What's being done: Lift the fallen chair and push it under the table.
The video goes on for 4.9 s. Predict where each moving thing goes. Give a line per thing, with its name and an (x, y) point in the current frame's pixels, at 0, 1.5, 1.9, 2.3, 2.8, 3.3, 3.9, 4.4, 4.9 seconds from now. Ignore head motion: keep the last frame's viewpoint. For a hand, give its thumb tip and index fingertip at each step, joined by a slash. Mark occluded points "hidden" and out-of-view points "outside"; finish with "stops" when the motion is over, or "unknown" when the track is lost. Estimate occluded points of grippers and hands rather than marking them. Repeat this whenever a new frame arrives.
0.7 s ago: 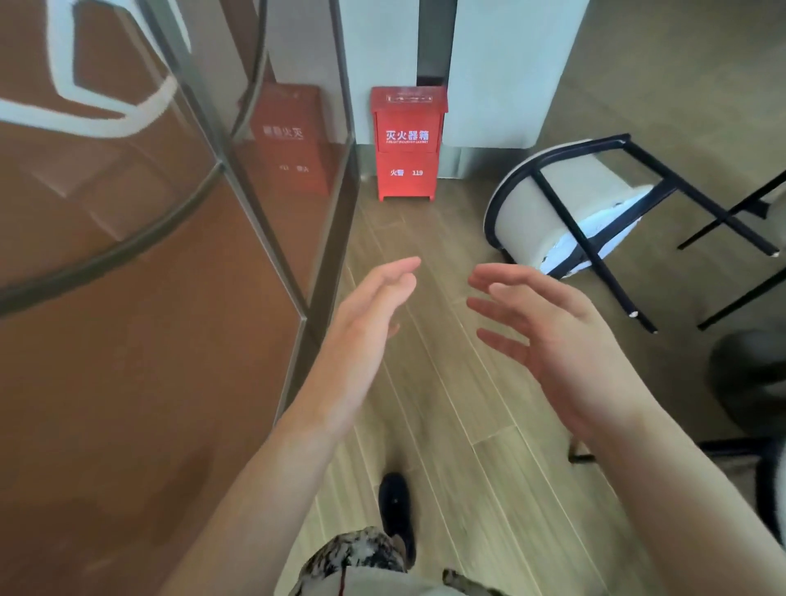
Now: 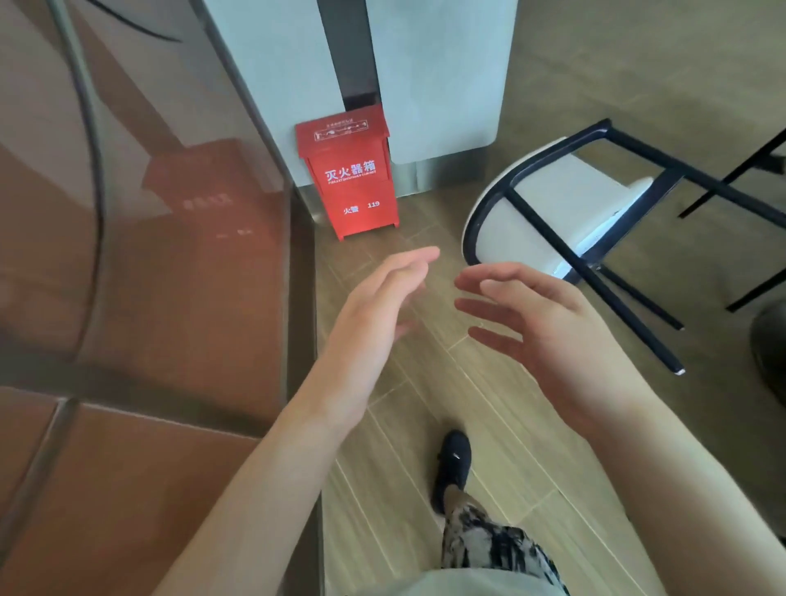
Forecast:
beige armchair with black frame: (567, 221) (567, 221) (567, 221) (567, 221) (573, 220) (571, 227) (567, 200) (596, 178) (617, 217)
left hand: (422, 245)/(452, 229) outside outside (551, 55)/(558, 55) (554, 144)/(548, 155) (546, 149)/(547, 170) (555, 129)/(554, 140) (652, 66)/(629, 112) (742, 109)/(735, 138)
right hand: (486, 271)/(464, 267) outside (554, 3)/outside (537, 81)/(539, 85) (529, 154)/(539, 167) (517, 166)/(541, 165) (524, 142)/(543, 141) (599, 91)/(623, 104) (709, 115)/(744, 122)

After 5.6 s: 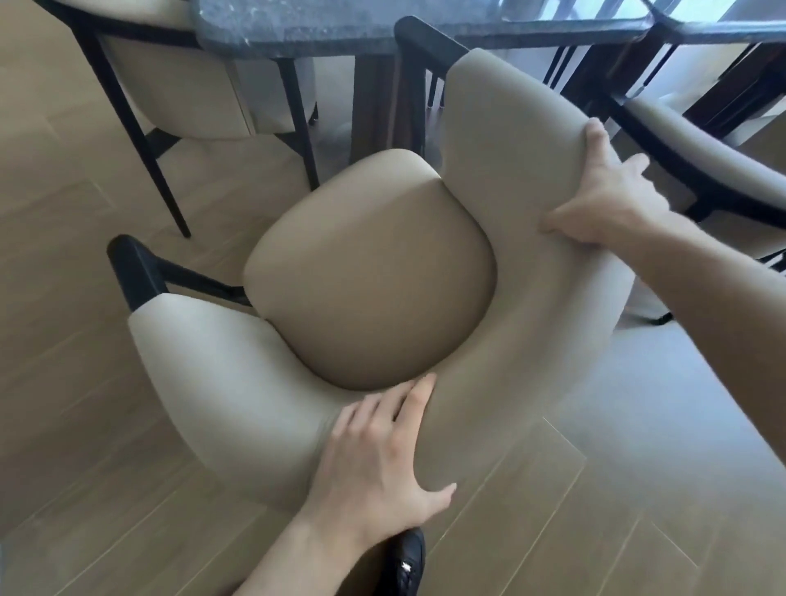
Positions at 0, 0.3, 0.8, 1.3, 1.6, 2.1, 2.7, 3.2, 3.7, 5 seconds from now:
beige armchair with black frame: (393, 295) (415, 284) (444, 278) (457, 286) (467, 286) (469, 290) (467, 256) (463, 232) (467, 215) (501, 218)
left hand: (466, 499)/(436, 382) (490, 455)/(466, 355) (528, 417)/(520, 332) (543, 425)/(542, 341) (542, 431)/(522, 345) (502, 420)/(500, 338) (487, 361)/(485, 287) (479, 318)/(472, 251) (479, 297)/(467, 233) (523, 308)/(507, 276)
right hand: (547, 226)/(594, 124) (576, 223)/(620, 138) (614, 247)/(666, 194) (629, 281)/(675, 249) (596, 311)/(590, 329) (594, 421)/(579, 333) (571, 361)/(561, 288) (553, 320)/(547, 255) (545, 300)/(540, 238) (519, 289)/(532, 258)

